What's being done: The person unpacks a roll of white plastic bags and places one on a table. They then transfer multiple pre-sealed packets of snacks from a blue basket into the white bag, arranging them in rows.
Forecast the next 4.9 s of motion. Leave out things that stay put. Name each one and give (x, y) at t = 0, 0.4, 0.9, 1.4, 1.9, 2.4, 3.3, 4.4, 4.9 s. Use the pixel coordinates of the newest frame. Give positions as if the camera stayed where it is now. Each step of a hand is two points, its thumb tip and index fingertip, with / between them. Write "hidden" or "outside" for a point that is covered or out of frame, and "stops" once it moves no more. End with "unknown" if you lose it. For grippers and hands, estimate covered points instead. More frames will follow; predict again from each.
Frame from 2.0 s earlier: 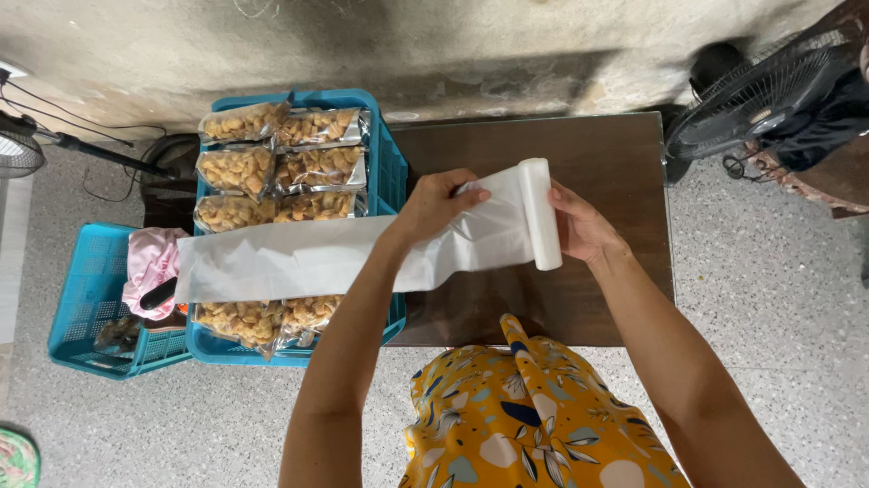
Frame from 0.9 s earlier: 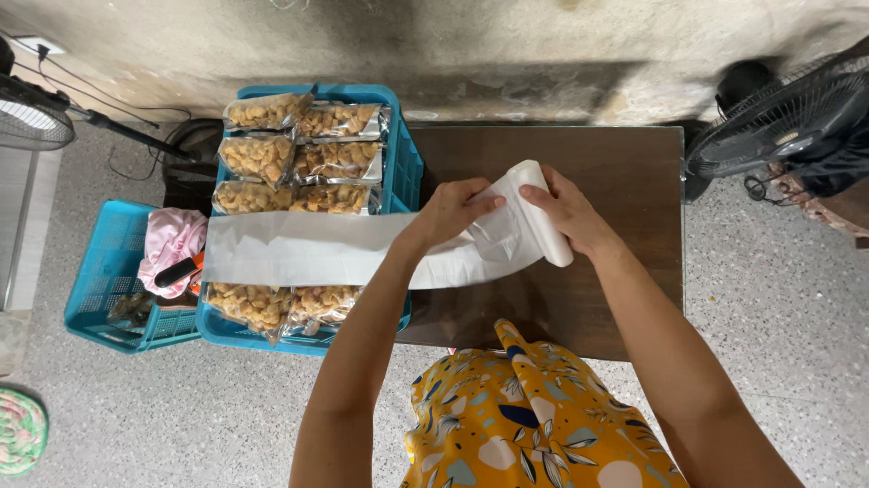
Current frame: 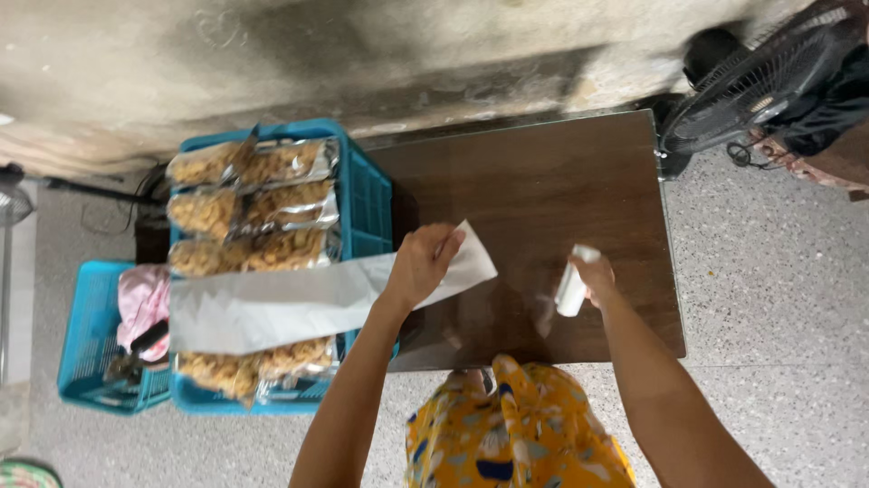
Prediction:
roll of white plastic bags: (576, 281) (616, 327) (594, 338) stops
white plastic bag: (326, 298) (358, 252) (360, 247) (485, 130) (571, 124) (548, 173) (474, 219) (451, 238) (451, 251)
left hand: (461, 235)/(455, 235) (510, 207)/(506, 205) (530, 190)/(514, 134) (374, 208)/(376, 206) (391, 269)/(390, 252) (313, 263)/(321, 235) (432, 233)/(423, 210) (350, 110)/(359, 158) (441, 206)/(418, 187)
right hand: (570, 256)/(581, 257) (596, 286)/(631, 284) (514, 196)/(511, 166) (660, 7)/(702, 4) outside (767, 41)/(829, 13) (531, 162)/(524, 177) (496, 217)/(484, 198) (481, 216)/(509, 221)

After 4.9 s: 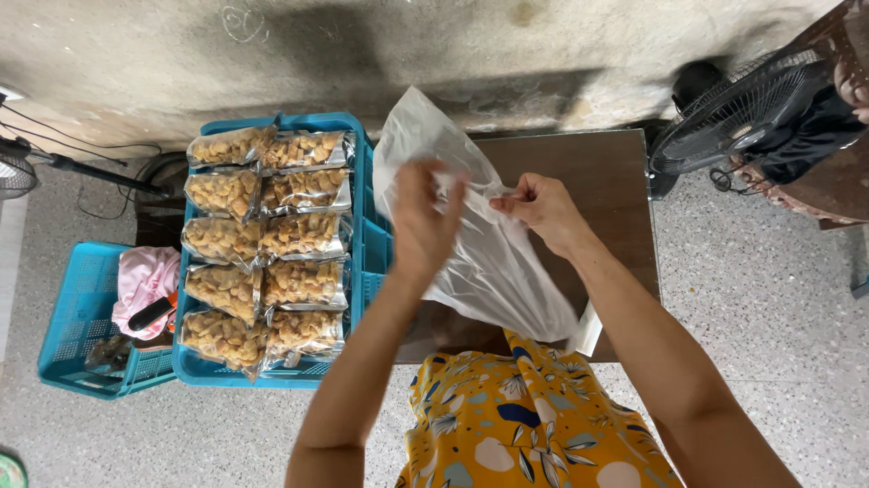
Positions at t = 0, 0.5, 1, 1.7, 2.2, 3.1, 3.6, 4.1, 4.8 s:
white plastic bag: (468, 230) (465, 187) (508, 220) (525, 211) (533, 217) (511, 234) (500, 174) (528, 253) (514, 114)
left hand: (465, 185)/(443, 170) (466, 202)/(468, 202) (449, 201)/(446, 206) (420, 229)/(415, 223) (449, 243)/(427, 209) (398, 194)/(393, 185) (427, 231)/(430, 217) (407, 261)/(405, 233) (379, 179)/(376, 170)
right hand: (494, 201)/(519, 207) (502, 205)/(500, 202) (584, 178)/(580, 179) (641, 172)/(617, 172) (642, 181)/(625, 179) (598, 196)/(592, 187) (576, 253)/(578, 214) (626, 220)/(628, 193) (650, 136)/(659, 113)

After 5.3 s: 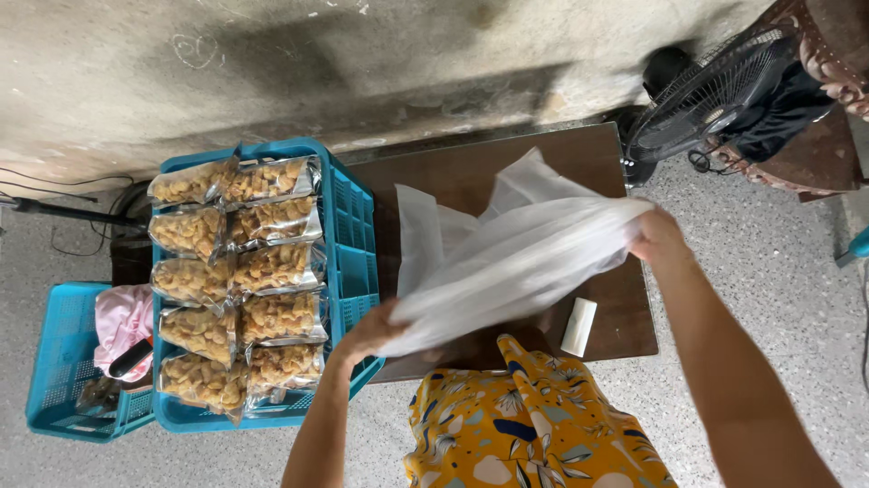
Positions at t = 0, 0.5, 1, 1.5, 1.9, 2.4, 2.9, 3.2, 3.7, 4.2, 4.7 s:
white plastic bag: (509, 258) (505, 273) (487, 268) (482, 263) (490, 236) (476, 246) (465, 245) (469, 246) (469, 257) (466, 252) (471, 259)
left hand: (412, 321)/(411, 302) (370, 294)/(378, 284) (359, 289)/(370, 271) (321, 269)/(342, 262) (362, 275)/(352, 249) (398, 278)/(380, 252) (396, 271)/(386, 256) (409, 254)/(396, 251) (501, 294)/(510, 272) (440, 278)/(419, 250) (460, 298)/(443, 256)
right hand: (624, 211)/(614, 200) (635, 218)/(614, 215) (620, 229)/(605, 235) (604, 254)/(601, 238) (616, 182)/(603, 173) (567, 226)/(563, 207) (539, 231)/(540, 220) (534, 238)/(535, 224) (492, 235)/(507, 221) (508, 271)/(501, 236) (491, 240)/(501, 226)

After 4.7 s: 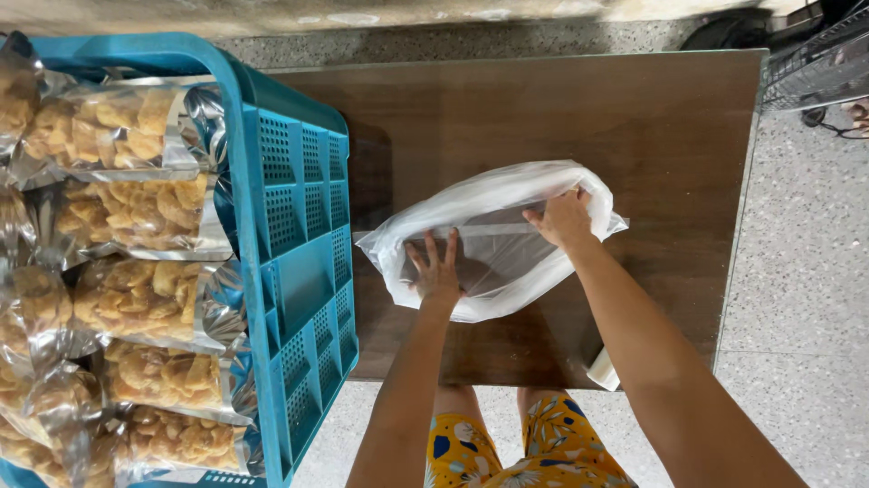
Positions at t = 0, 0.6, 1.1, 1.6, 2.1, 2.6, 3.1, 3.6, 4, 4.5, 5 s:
white plastic bag: (492, 240) (492, 257) (484, 278) (484, 278) (484, 278) (484, 278) (487, 263) (505, 247) (499, 244) (504, 255) (504, 255)
clear foil snack packet: (14, 98) (14, 98) (14, 98) outside (390, 275) (517, 341) (502, 255) (560, 249) (555, 260) (542, 255) (581, 265)
clear foil snack packet: (14, 224) (14, 224) (14, 224) (14, 224) (14, 224) (14, 224) (14, 224) (14, 224) (14, 224) (14, 224) outside
left hand: (466, 296)/(453, 231) (443, 281)/(436, 237) (27, 277)/(27, 262) outside outside/(340, 462) (499, 319)/(492, 305) (467, 274)/(459, 249) (472, 286)/(461, 239) (443, 231)/(416, 211) (245, 328)/(243, 302) outside
right hand: (526, 216)/(546, 196) (532, 279)/(537, 230) (527, 288)/(528, 276) (485, 336)/(484, 300) (408, 383)/(511, 364) (526, 376)/(557, 323) (483, 283)/(529, 244) (535, 270)/(574, 234) (533, 280)/(570, 246) (529, 296)/(559, 253) (477, 346)/(492, 300)

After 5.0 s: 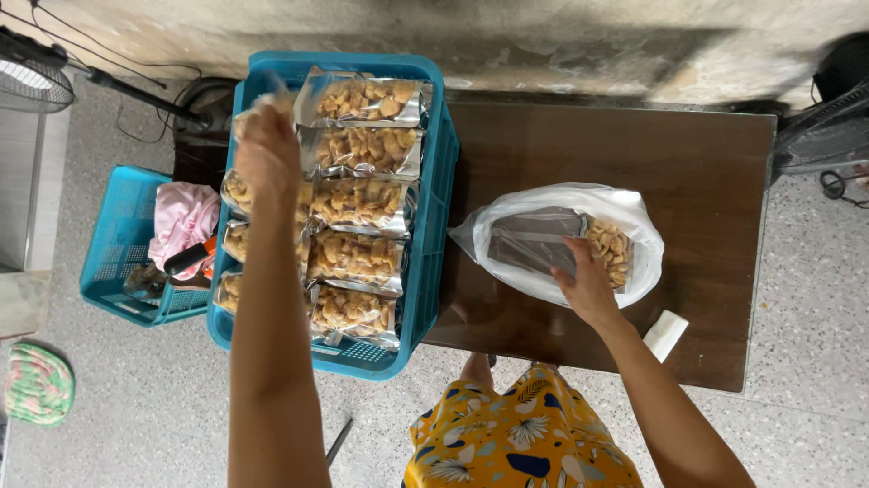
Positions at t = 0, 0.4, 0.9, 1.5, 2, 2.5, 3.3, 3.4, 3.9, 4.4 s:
clear foil snack packet: (265, 125) (466, 220) (600, 284) (594, 251) (584, 254) (585, 249) (582, 246) (593, 244) stops
clear foil snack packet: (242, 190) (242, 190) (242, 190) (242, 190) (242, 190) (242, 190) (242, 190) (242, 190) (298, 177) (598, 301)
left hand: (280, 110)/(274, 123) (479, 209)/(485, 211) (561, 257)/(559, 252) (522, 306)/(525, 295) (536, 309)/(537, 271) (529, 264)/(531, 234) (442, 217)/(437, 206) (367, 197)/(331, 188) (289, 181)/(292, 197) (562, 244)/(575, 257)
right hand: (553, 270)/(566, 237) (518, 280)/(603, 230) (595, 310)/(636, 278) (579, 263)/(592, 239) (563, 266)/(603, 235) (569, 265)/(589, 235) (568, 269)/(591, 241) (564, 279)/(576, 254) (482, 282)/(524, 220) (590, 327)/(641, 298)

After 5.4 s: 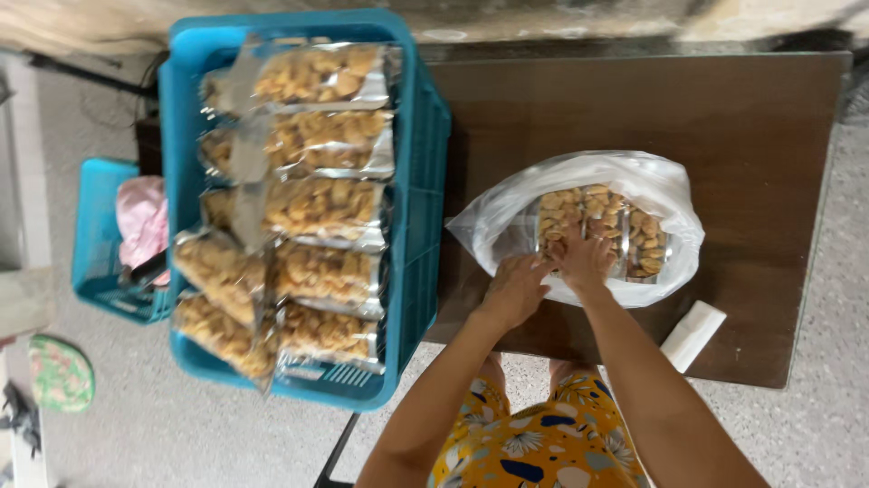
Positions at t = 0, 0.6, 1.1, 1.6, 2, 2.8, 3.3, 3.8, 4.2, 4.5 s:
white plastic bag: (581, 228) (581, 228) (581, 228) (567, 228) (567, 240) (559, 243) (559, 243) (559, 243) (559, 243) (571, 249)
clear foil snack packet: (221, 274) (212, 245) (395, 340) (581, 282) (524, 241) (511, 236) stops
clear foil snack packet: (224, 335) (224, 335) (224, 335) (224, 335) (224, 335) (209, 323) (175, 368) (549, 334) (597, 316) (514, 278)
left hand: (547, 288)/(552, 264) (259, 255)/(242, 265) (375, 359)/(383, 357) (509, 252)/(502, 242) (493, 280)/(483, 245) (276, 313)/(204, 320) (154, 389)/(182, 393) (513, 323)/(531, 335) (527, 269)/(516, 273) (486, 268)/(461, 254)
right hand: (549, 247)/(570, 214) (515, 279)/(532, 242) (484, 361)/(545, 295) (567, 309)/(604, 272) (515, 258)/(531, 221) (539, 279)/(567, 245) (475, 317)/(499, 262) (558, 340)/(628, 326) (595, 352)/(644, 306) (510, 285)/(525, 249)

